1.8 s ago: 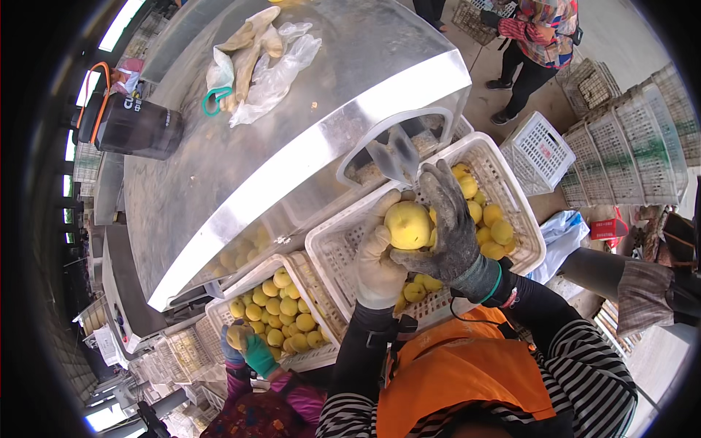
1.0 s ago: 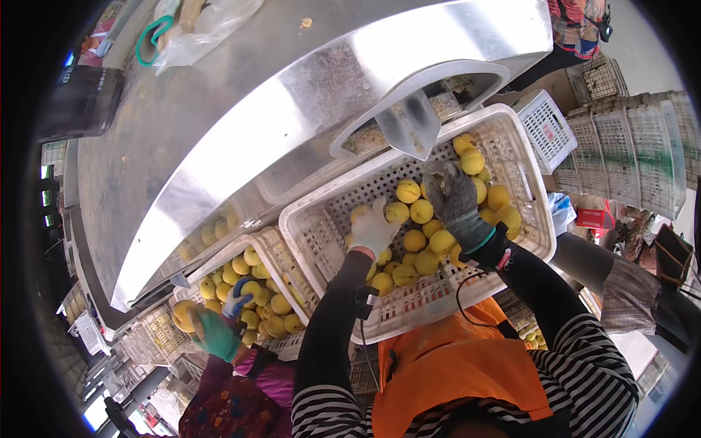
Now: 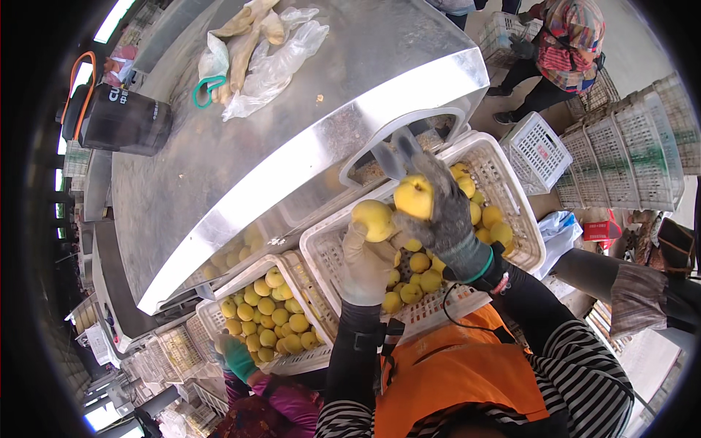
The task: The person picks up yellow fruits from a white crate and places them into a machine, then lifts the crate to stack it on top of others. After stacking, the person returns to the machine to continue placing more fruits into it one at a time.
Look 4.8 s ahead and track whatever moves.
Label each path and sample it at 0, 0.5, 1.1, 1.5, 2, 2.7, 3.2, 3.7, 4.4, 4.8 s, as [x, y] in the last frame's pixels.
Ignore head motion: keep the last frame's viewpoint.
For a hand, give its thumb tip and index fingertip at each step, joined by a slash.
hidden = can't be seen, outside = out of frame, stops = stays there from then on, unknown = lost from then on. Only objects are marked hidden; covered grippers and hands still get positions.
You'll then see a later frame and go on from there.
yellow fruit: [372, 220] [397, 216] hidden hidden hidden hidden hidden hidden hidden hidden
yellow fruit: hidden hidden [403, 219] [405, 224] [420, 185] hidden hidden hidden hidden hidden
yellow fruit: hidden hidden [378, 242] [377, 234] [374, 219] [413, 154] hidden hidden hidden hidden
yellow fruit: hidden hidden hidden hidden hidden [422, 235] [398, 243] [412, 227] hidden hidden
yellow fruit: hidden hidden hidden hidden hidden [398, 251] [359, 268] [376, 237] [370, 217] [398, 139]
left hand: [358, 222]/[380, 206] [355, 226]/[375, 191] [388, 249]/[370, 235] [367, 231]/[376, 219] [369, 237]/[364, 200] [391, 228]/[361, 212] [388, 269]/[385, 248] [365, 238]/[378, 221] [334, 221]/[370, 191] [366, 218]/[341, 205]
right hand: [394, 213]/[420, 158] [377, 251]/[390, 173] [400, 229]/[409, 204] [398, 240]/[404, 198] [400, 202]/[424, 153] [401, 168]/[429, 126] [394, 248]/[394, 224] [407, 244]/[418, 204] [372, 192]/[401, 128] [375, 146]/[410, 104]

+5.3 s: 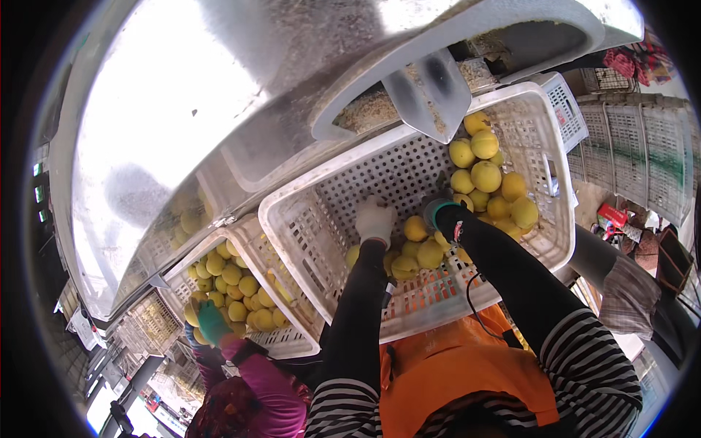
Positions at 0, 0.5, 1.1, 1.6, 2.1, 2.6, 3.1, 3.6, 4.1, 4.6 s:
yellow fruit: hidden [419, 216] [415, 67] hidden hidden hidden hidden hidden hidden hidden
yellow fruit: hidden [409, 260] [394, 204] [450, 254] [461, 233] hidden hidden hidden hidden hidden
yellow fruit: hidden hidden [435, 198] [435, 198] [435, 198] [435, 198] [416, 177] [484, 311] [428, 77] hidden
yellow fruit: hidden hidden hidden hidden hidden [408, 205] [390, 200] [388, 223] [390, 199] [442, 122]
left hand: [387, 213]/[380, 204] [400, 210]/[422, 193] [352, 176]/[379, 157] [431, 261]/[403, 167] [432, 232]/[418, 135] [395, 199]/[368, 182] [404, 196]/[396, 190] [332, 205]/[401, 181] [353, 204]/[356, 154] [364, 185]/[364, 151]
right hand: [428, 222]/[428, 213] [416, 250]/[425, 170] [380, 80]/[440, 38] [444, 319]/[463, 238] [415, 274]/[470, 160] [379, 91]/[435, 34] [399, 196]/[422, 156] [430, 319]/[468, 193] [390, 98]/[442, 44] [397, 146]/[465, 67]

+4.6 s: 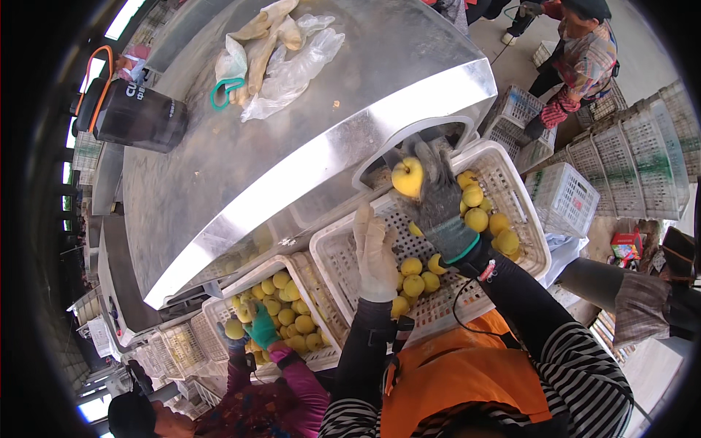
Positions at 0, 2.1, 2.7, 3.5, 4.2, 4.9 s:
yellow fruit: hidden [435, 265] [420, 245] hidden hidden hidden
yellow fruit: hidden [425, 283] [389, 257] [398, 222] hidden hidden
yellow fruit: hidden hidden hidden hidden [414, 279] [423, 244]
yellow fruit: hidden hidden hidden hidden [403, 266] [390, 247]
left hand: [376, 219]/[376, 202] [418, 281]/[413, 260] [385, 257]/[383, 236] [359, 221]/[396, 206] [403, 276]/[387, 253] [393, 254]/[397, 238]
right hand: [392, 194]/[419, 145] [408, 224]/[411, 199] [413, 271]/[410, 238] [385, 249]/[396, 182] [414, 278]/[405, 260] [407, 255]/[429, 222]

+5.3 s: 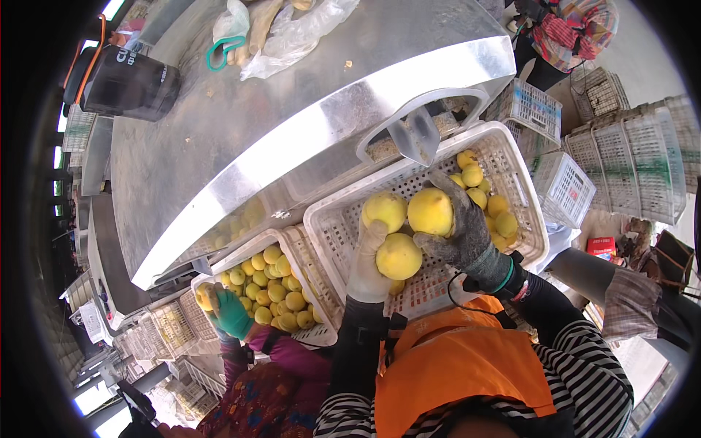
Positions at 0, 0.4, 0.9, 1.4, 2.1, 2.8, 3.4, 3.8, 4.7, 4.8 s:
yellow fruit: [430, 211] [416, 136] hidden hidden hidden hidden hidden hidden hidden hidden
yellow fruit: [383, 211] [402, 197] [429, 202] hidden hidden hidden hidden hidden hidden hidden
yellow fruit: [399, 256] [403, 240] [416, 260] [388, 212] [417, 117] hidden hidden hidden hidden hidden
yellow fruit: hidden hidden hidden hidden hidden [427, 186] [427, 218] [435, 191] hidden hidden
yellow fruit: hidden hidden hidden hidden hidden hidden [398, 234] [406, 228] [419, 208] [420, 176]
yellow fruit: hidden hidden hidden hidden hidden [383, 290] [410, 275] [414, 273] [416, 265] [414, 246]
left hand: [378, 219]/[389, 198] [386, 189]/[403, 178] [395, 203]/[415, 178] [336, 195]/[367, 174] [409, 234]/[394, 221] [408, 282]/[410, 271] [389, 245]/[397, 216] [396, 248]/[406, 208] [404, 225]/[393, 182] [396, 212]/[390, 181]
right hand: [415, 234]/[432, 170] [406, 138]/[424, 102] [410, 233]/[436, 165] [386, 203]/[409, 130] [399, 120]/[440, 83] [426, 211]/[432, 182] [425, 230]/[426, 192] [419, 214]/[445, 161] [402, 235]/[432, 168] [401, 199]/[433, 144]

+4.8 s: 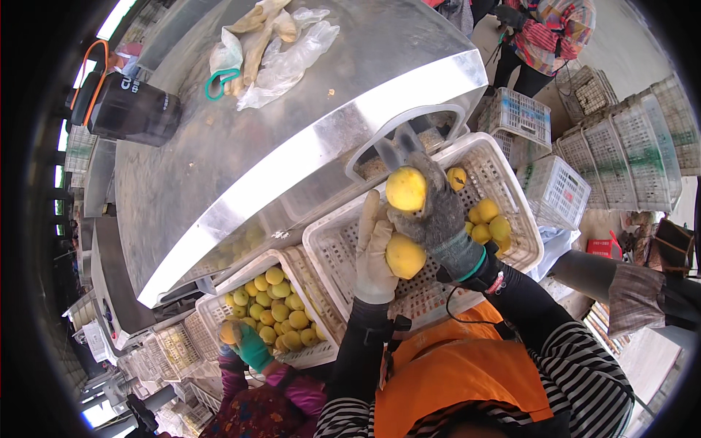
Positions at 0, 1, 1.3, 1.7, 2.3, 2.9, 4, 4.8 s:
yellow fruit: [405, 255] [406, 195] hidden hidden hidden hidden hidden hidden
yellow fruit: [456, 178] [456, 178] [458, 178] [461, 178] [424, 197] hidden hidden hidden
yellow fruit: hidden hidden [400, 217] [405, 216] [374, 209] [395, 212] hidden hidden
yellow fruit: hidden [423, 247] [423, 247] [423, 247] [423, 247] hidden [415, 221] hidden
yellow fruit: hidden hidden hidden hidden hidden hidden [383, 233] [395, 207]
left hand: [386, 224]/[380, 196] [365, 206]/[383, 191] [380, 224]/[377, 222] [417, 222]/[395, 206] [346, 221]/[376, 197] [357, 215]/[394, 192] [382, 237]/[378, 214] [403, 222]/[375, 190]
right hand: [390, 211]/[416, 156] [389, 216]/[403, 172] [379, 146]/[404, 117] [458, 192]/[466, 179] [411, 214]/[423, 169] [377, 231]/[391, 174] [401, 242]/[416, 191] [378, 232]/[411, 163]

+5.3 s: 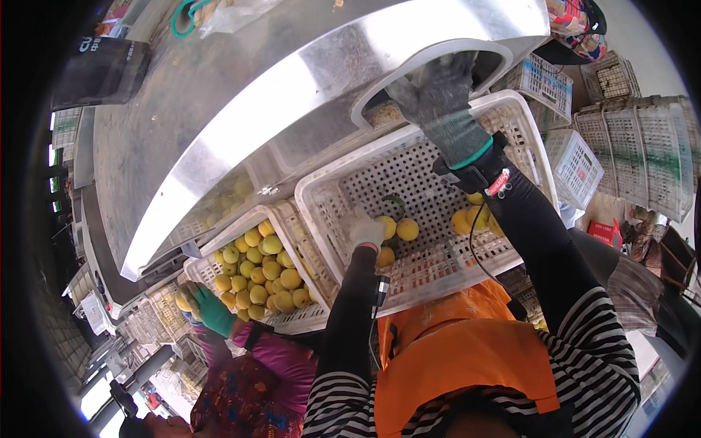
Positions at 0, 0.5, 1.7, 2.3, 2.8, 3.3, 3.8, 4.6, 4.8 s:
yellow fruit: [407, 229] [389, 217] hidden hidden hidden hidden hidden hidden hidden
yellow fruit: [384, 227] [365, 222] [417, 183] hidden hidden hidden hidden hidden hidden
yellow fruit: hidden hidden hidden hidden hidden [431, 189] [406, 111] hidden hidden
yellow fruit: hidden hidden hidden hidden [385, 252] [421, 233] [386, 217] [422, 189] [411, 139]
left hand: [381, 219]/[359, 203] [375, 228]/[354, 215] [409, 202]/[386, 157] [391, 250]/[381, 238] [378, 226]/[374, 231] [404, 186]/[424, 172] [352, 179]/[365, 164] [384, 191]/[400, 155] [360, 183]/[371, 162]
right hand: [388, 106]/[403, 71] [383, 231]/[379, 207] [394, 216]/[433, 131] [478, 176]/[479, 154] [419, 190]/[414, 187] [428, 219]/[437, 163] [377, 131]/[411, 74] [399, 226]/[434, 148] [385, 160]/[424, 98]

